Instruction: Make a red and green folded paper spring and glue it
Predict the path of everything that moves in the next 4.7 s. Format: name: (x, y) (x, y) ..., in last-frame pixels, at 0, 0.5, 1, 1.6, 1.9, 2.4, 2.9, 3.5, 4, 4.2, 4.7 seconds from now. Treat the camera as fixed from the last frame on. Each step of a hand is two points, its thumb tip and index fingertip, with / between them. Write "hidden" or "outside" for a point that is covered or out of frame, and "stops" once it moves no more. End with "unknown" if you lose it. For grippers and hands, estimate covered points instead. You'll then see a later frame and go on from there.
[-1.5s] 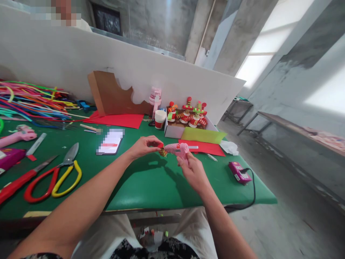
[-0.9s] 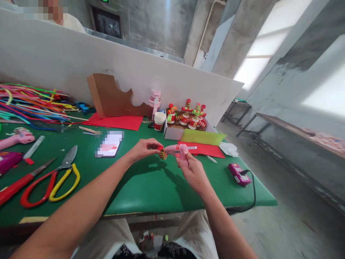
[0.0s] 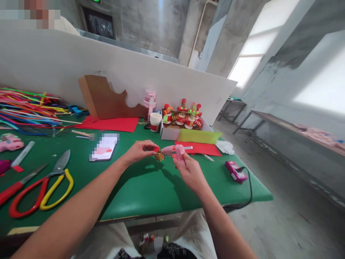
red and green folded paper spring: (159, 155) (159, 154) (160, 155) (158, 149) (158, 148) (155, 143) (157, 150) (159, 150) stops
pink hot glue gun with orange trigger: (177, 151) (180, 150) (180, 150) (204, 161) (208, 165) (206, 168) stops
left hand: (159, 153)/(159, 150) (158, 153)/(158, 149) (159, 153)/(159, 150) (155, 147)/(155, 143) (155, 146)/(155, 141) (152, 141)/(151, 137) (156, 146)/(152, 143) (155, 147)/(156, 147) (155, 147)/(158, 147) stops
right hand: (173, 159)/(172, 155) (176, 156)/(178, 165) (176, 157)/(177, 163) (201, 162)/(200, 169) (205, 167)/(212, 177) (163, 146)/(163, 144) (158, 145)/(149, 148) (158, 143)/(154, 146) (157, 146)/(156, 146) (156, 145)/(156, 146) (158, 143)/(157, 145)

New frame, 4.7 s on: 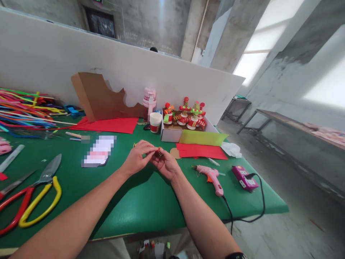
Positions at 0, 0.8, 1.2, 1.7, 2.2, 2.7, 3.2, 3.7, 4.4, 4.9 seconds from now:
red and green folded paper spring: (159, 153) (160, 154) (159, 147) (152, 153) (157, 151) (156, 152) (155, 153) (153, 158) (152, 152) (150, 155)
left hand: (155, 152)/(160, 150) (156, 153)/(162, 152) (152, 142)/(150, 149) (154, 147)/(147, 147) (158, 150)/(152, 156) (156, 151)/(150, 158) (155, 152)/(149, 159) (152, 160)/(154, 155) (152, 150)/(149, 148) (152, 151)/(149, 149)
right hand: (157, 146)/(156, 149) (157, 146)/(156, 148) (160, 146)/(158, 141) (154, 149)/(151, 149) (156, 148)/(159, 151) (157, 149)/(158, 151) (155, 150)/(157, 152) (152, 153)/(154, 156) (150, 155)/(152, 152) (148, 159)/(150, 156)

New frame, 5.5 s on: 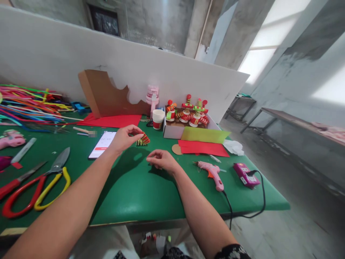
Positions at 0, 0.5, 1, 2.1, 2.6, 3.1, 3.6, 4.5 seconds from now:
red and green folded paper spring: (145, 139) (156, 138) stops
left hand: (146, 134)/(142, 133) (157, 136)/(157, 134) (147, 145)/(147, 142) (140, 187)/(141, 189) (139, 188)/(141, 189) (137, 189)/(140, 188) stops
right hand: (144, 158)/(148, 158) (139, 167)/(144, 165) (144, 188)/(137, 190) (156, 143)/(160, 128) (157, 142)/(165, 131) (124, 213)/(126, 184) (121, 214)/(128, 180) (136, 182)/(135, 175)

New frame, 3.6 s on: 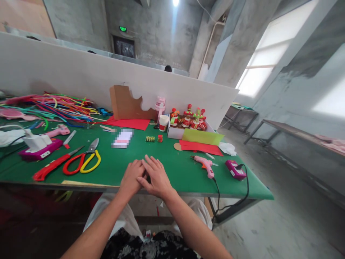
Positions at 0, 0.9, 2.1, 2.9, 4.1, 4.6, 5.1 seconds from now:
red and green folded paper spring: (160, 138) (160, 138) (163, 129) (161, 133) (159, 130) (160, 133) (161, 135)
left hand: (146, 170)/(148, 170) (146, 170)/(148, 171) (160, 129)/(158, 126) (161, 132)/(160, 131) (159, 130)/(157, 127) (161, 133)/(160, 131) (164, 135)/(163, 134)
right hand: (136, 179)/(141, 159) (147, 160)/(145, 157) (171, 129)/(162, 134) (159, 137)/(160, 130) (167, 132)/(168, 134) (163, 135)/(163, 136) (166, 138)/(164, 138)

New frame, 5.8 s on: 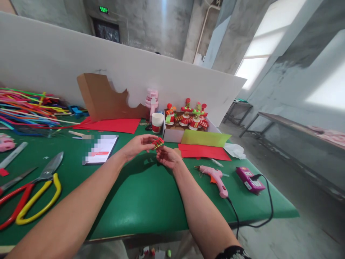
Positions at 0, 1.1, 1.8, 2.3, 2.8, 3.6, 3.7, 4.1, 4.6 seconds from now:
left hand: (158, 145)/(159, 139) (153, 140)/(153, 136) (155, 145)/(155, 141) (155, 141)/(152, 139) (150, 136)/(148, 133) (159, 141)/(150, 147) (160, 142)/(151, 148) (153, 144)/(149, 148) (153, 143)/(154, 133)
right hand: (156, 146)/(159, 147) (155, 143)/(158, 136) (153, 146)/(155, 138) (152, 145)/(156, 136) (151, 145)/(154, 141) (157, 144)/(156, 139) stops

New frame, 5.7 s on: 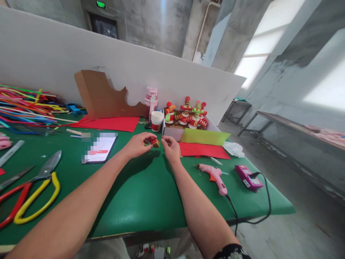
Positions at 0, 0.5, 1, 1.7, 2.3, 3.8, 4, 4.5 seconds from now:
red and green folded paper spring: (154, 142) (144, 125) (151, 132) (159, 136) (156, 141) (159, 140) (158, 143) (150, 138)
left hand: (153, 145)/(157, 139) (141, 127)/(139, 122) (148, 133)/(146, 128) (150, 133)/(148, 127) (155, 143)/(156, 136) (154, 139)/(154, 132) (157, 138)/(154, 140) (154, 142)/(152, 136)
right hand: (162, 139)/(162, 140) (180, 133)/(177, 140) (161, 138)/(165, 132) (161, 137)/(160, 138) (162, 136)/(157, 144) (155, 142)/(158, 138) (153, 146)/(153, 139) (160, 136)/(158, 140)

